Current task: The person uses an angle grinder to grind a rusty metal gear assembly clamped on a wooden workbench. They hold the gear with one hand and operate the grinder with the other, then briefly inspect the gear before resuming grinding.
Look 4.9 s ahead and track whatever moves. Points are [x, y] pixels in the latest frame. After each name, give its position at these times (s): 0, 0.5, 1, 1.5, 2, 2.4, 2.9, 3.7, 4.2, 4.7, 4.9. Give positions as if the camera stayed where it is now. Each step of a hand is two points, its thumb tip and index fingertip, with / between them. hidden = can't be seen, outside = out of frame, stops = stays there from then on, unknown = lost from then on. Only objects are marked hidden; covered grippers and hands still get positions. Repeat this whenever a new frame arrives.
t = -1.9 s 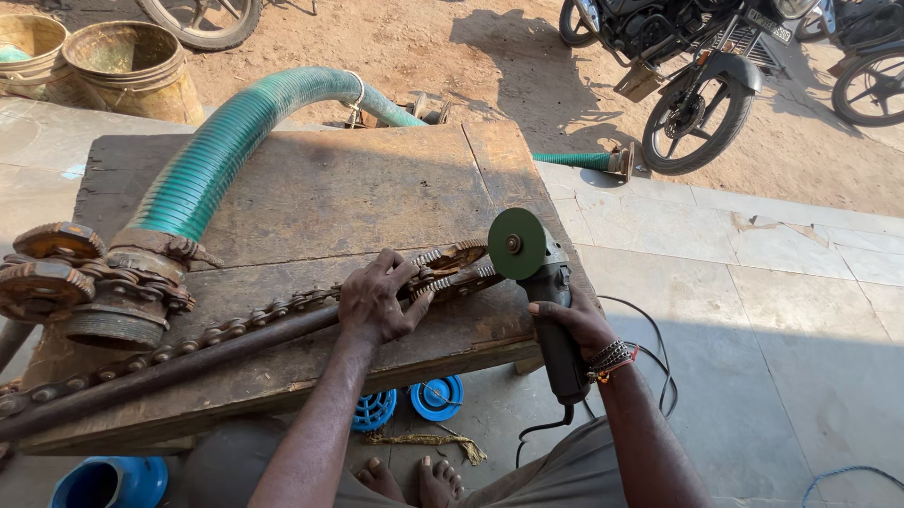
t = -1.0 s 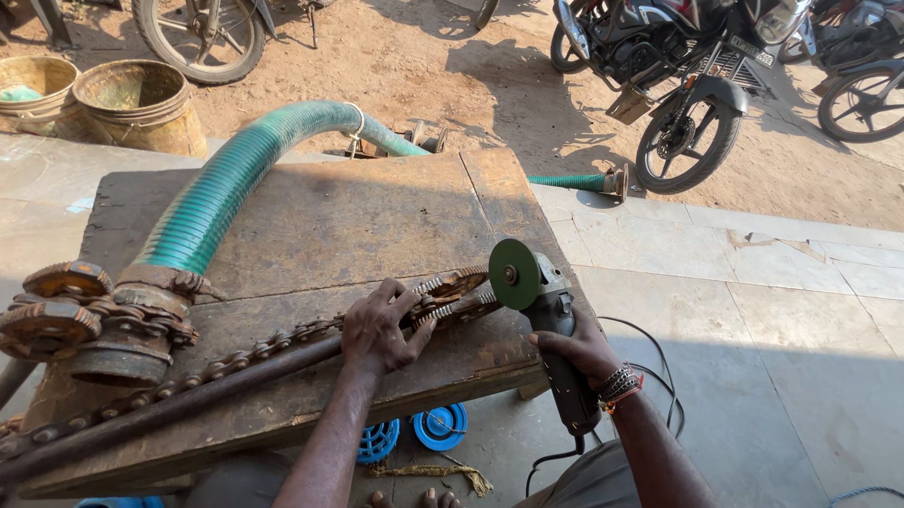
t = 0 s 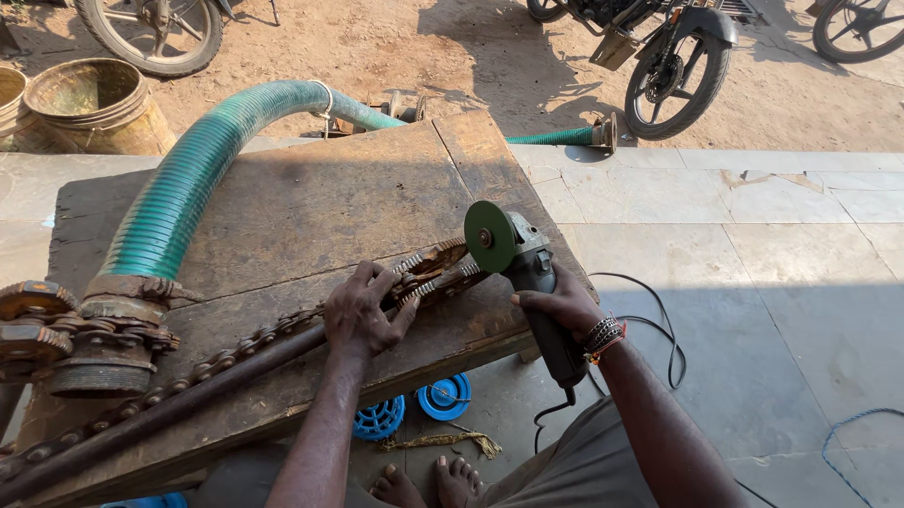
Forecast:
angle grinder with green disc: [531, 279] [534, 282] [529, 278] [549, 294] [538, 286] [532, 276] [532, 274] [542, 286] [534, 275] [548, 288] [543, 285]
right hand: [516, 299]/[527, 268] [524, 300]/[528, 283] [517, 294]/[521, 273] [535, 316]/[541, 291] [526, 307]/[534, 279] [519, 297]/[528, 272] [520, 295]/[529, 275] [525, 308]/[537, 281] [520, 294]/[531, 277] [537, 307]/[547, 289] [531, 303]/[539, 282]

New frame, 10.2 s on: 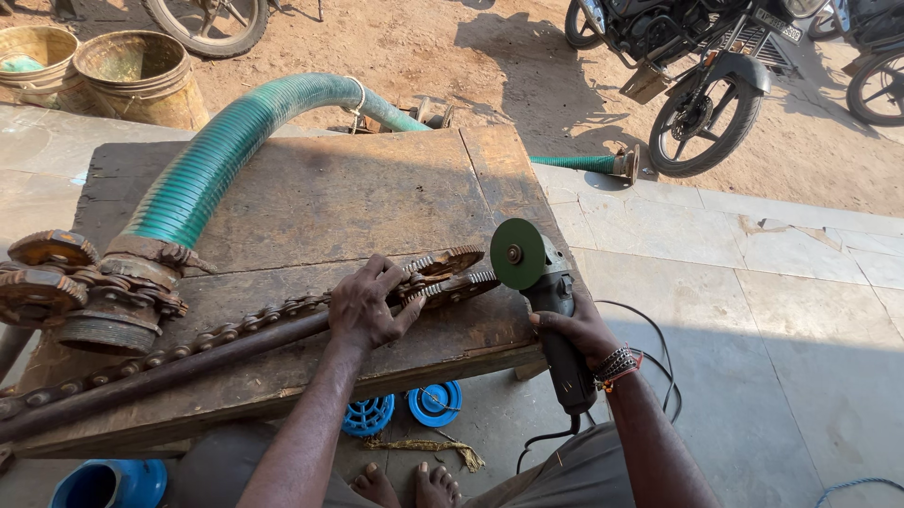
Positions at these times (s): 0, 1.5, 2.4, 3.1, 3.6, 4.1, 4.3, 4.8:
angle grinder with green disc: [551, 299] [559, 320] [549, 304] [546, 296] [550, 308] [553, 313] [541, 294] [549, 301]
right hand: [535, 319]/[546, 297] [548, 335]/[546, 323] [538, 320]/[541, 306] [533, 315]/[539, 297] [538, 325]/[541, 305] [538, 333]/[547, 309] [527, 311]/[533, 293] [536, 319]/[540, 305]

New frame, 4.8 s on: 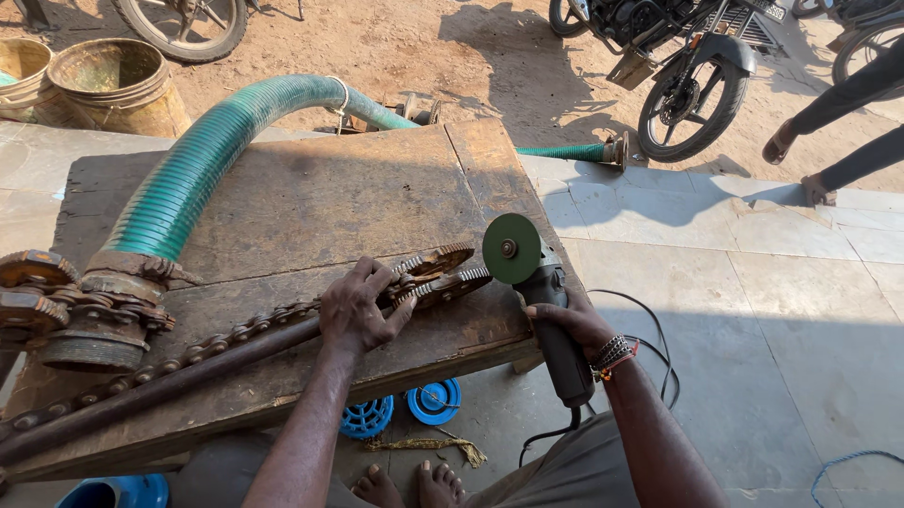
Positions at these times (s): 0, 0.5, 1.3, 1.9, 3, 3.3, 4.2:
angle grinder with green disc: [544, 294] [546, 306] [543, 297] [544, 296] [540, 293] [540, 291] [564, 317]
rusty chain wrench with toothed gear jaws and long handle: [271, 343] [270, 343] [269, 341] [269, 343] [265, 350] [254, 356] [261, 362]
right hand: [532, 312]/[536, 298] [538, 323]/[540, 299] [530, 313]/[535, 300] [529, 316]/[536, 292] [528, 313]/[534, 293] [528, 310]/[534, 290] [550, 342]/[554, 315]

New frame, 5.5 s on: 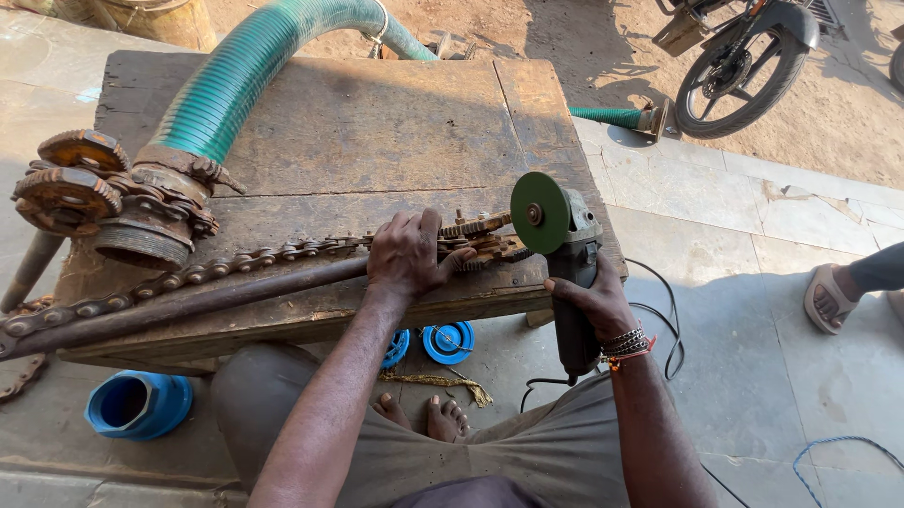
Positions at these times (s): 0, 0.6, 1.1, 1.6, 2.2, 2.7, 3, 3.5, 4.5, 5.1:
right hand: [549, 285]/[564, 257] [540, 284]/[560, 256] [536, 275]/[556, 244] [538, 287]/[557, 261] [543, 279]/[561, 251] [544, 281]/[561, 257] [545, 302]/[568, 274] [544, 299]/[559, 268] stops

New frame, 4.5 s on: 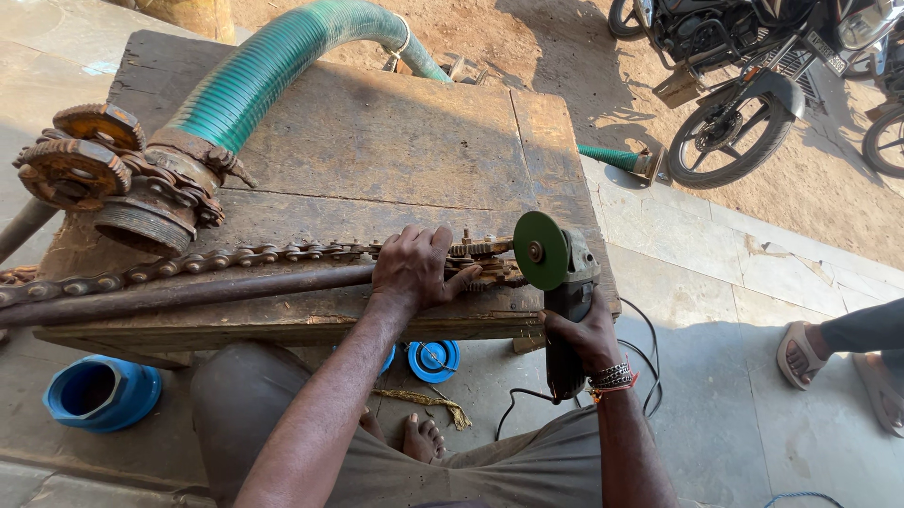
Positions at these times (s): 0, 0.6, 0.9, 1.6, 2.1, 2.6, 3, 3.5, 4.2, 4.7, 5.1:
right hand: [543, 317]/[563, 290] [544, 314]/[559, 287] [545, 303]/[558, 278] [548, 318]/[563, 292] [543, 319]/[568, 289] [539, 298]/[560, 272] [542, 299]/[563, 272] [538, 305]/[560, 282] [542, 315]/[564, 289] [542, 313]/[557, 292] [540, 302]/[568, 275]

